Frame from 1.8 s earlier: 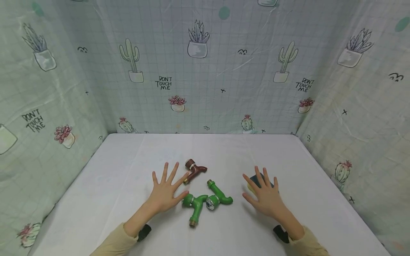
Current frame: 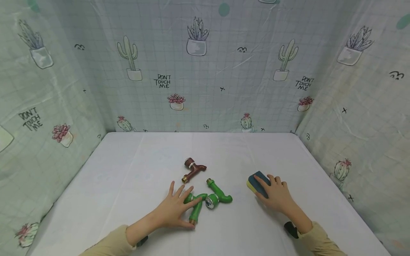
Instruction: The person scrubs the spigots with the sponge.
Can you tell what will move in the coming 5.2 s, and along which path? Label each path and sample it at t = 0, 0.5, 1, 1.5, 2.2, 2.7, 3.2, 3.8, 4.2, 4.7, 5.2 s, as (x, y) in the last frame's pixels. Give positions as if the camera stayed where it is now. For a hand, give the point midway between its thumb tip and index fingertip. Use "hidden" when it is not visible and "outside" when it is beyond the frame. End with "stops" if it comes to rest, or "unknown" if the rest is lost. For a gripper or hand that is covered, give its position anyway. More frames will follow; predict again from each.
green spigot: (197, 204) (197, 204) (197, 204) (197, 204) (195, 202) (195, 191) (199, 181) (206, 178) (207, 178) (205, 181) (203, 179)
blue and yellow sponge: (259, 183) (258, 182) (258, 182) (256, 183) (249, 182) (246, 181) (239, 182) (227, 182) (227, 181) (226, 180) (224, 180)
left hand: (197, 213) (197, 212) (197, 212) (197, 213) (193, 207) (192, 199) (195, 189) (199, 184) (196, 173) (202, 179) (200, 177)
right hand: (255, 185) (254, 185) (255, 185) (252, 186) (245, 186) (239, 187) (232, 190) (221, 194) (221, 193) (218, 195) (214, 195)

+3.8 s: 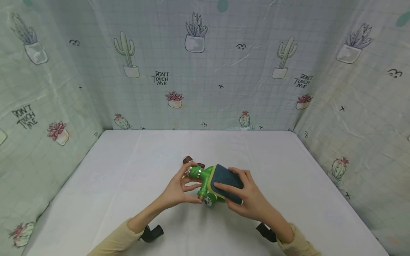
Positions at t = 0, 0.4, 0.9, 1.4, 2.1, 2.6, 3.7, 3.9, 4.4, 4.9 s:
green spigot: (204, 177) (206, 177) (204, 180) (202, 178) (210, 180) (202, 176) (210, 175) (210, 178) (212, 187) (207, 175)
blue and yellow sponge: (226, 183) (226, 182) (224, 181) (221, 181) (228, 168) (221, 179) (233, 166) (231, 169) (228, 172) (224, 182)
left hand: (198, 183) (194, 172) (200, 178) (199, 176) (199, 175) (198, 172) (195, 168) (197, 171) (210, 186) (206, 182)
right hand: (219, 193) (220, 192) (217, 194) (213, 194) (220, 178) (215, 192) (226, 177) (224, 181) (220, 184) (217, 197)

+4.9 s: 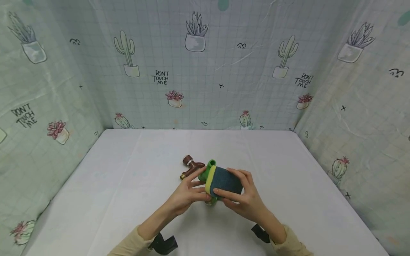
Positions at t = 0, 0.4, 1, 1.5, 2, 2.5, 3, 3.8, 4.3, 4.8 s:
green spigot: (206, 175) (209, 189) (212, 187) (213, 192) (204, 179) (205, 181) (203, 178) (201, 178) (204, 180) (206, 183)
blue and yellow sponge: (224, 182) (227, 176) (228, 171) (225, 174) (222, 186) (226, 181) (232, 178) (230, 180) (225, 183) (227, 179)
left hand: (206, 182) (208, 189) (210, 191) (211, 182) (203, 172) (206, 179) (204, 176) (202, 178) (205, 179) (208, 184)
right hand: (217, 197) (219, 188) (221, 182) (219, 186) (216, 200) (219, 193) (225, 192) (224, 194) (219, 197) (218, 190)

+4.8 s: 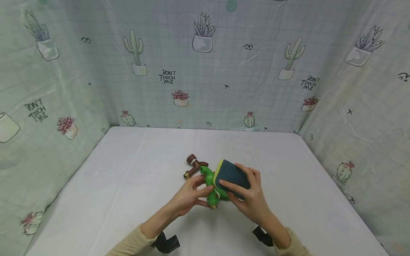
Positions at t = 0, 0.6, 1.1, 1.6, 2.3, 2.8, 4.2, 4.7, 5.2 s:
green spigot: (211, 182) (209, 182) (211, 185) (215, 192) (211, 189) (208, 180) (208, 182) (208, 181) (208, 174)
blue and yellow sponge: (232, 178) (240, 172) (237, 175) (232, 176) (227, 175) (233, 175) (230, 176) (231, 174) (233, 178)
left hand: (213, 183) (208, 183) (209, 185) (214, 191) (211, 186) (207, 179) (209, 183) (208, 181) (204, 173)
right hand: (223, 189) (232, 183) (232, 186) (225, 187) (222, 186) (224, 185) (224, 186) (224, 185) (227, 191)

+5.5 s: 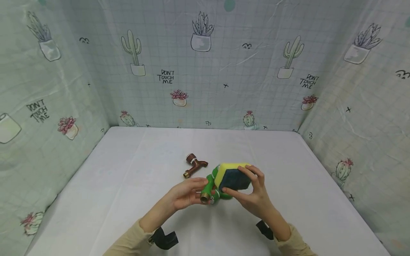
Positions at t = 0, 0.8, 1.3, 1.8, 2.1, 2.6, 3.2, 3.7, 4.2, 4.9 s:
green spigot: (210, 183) (214, 195) (214, 194) (211, 200) (211, 195) (205, 179) (204, 177) (205, 182) (207, 182) (203, 175)
blue and yellow sponge: (233, 176) (229, 178) (229, 177) (225, 181) (227, 181) (233, 179) (234, 181) (229, 175) (228, 175) (223, 180)
left hand: (209, 182) (215, 194) (213, 193) (214, 191) (213, 195) (208, 183) (206, 182) (206, 184) (205, 180) (206, 176)
right hand: (226, 192) (225, 190) (226, 189) (220, 195) (222, 193) (228, 190) (228, 191) (222, 180) (222, 182) (219, 193)

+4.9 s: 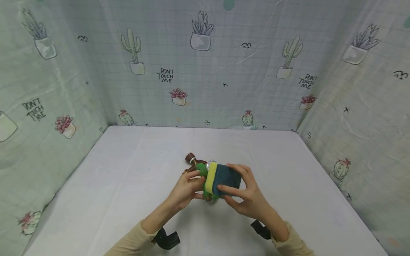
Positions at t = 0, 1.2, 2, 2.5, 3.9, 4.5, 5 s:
green spigot: (203, 174) (211, 189) (213, 182) (215, 178) (219, 182) (212, 176) (207, 168)
blue and yellow sponge: (223, 179) (225, 171) (237, 172) (236, 169) (239, 168) (235, 180) (232, 182)
left hand: (206, 175) (210, 181) (206, 178) (203, 171) (202, 183) (197, 179) (199, 172)
right hand: (219, 193) (222, 180) (231, 179) (234, 178) (234, 176) (227, 188) (226, 193)

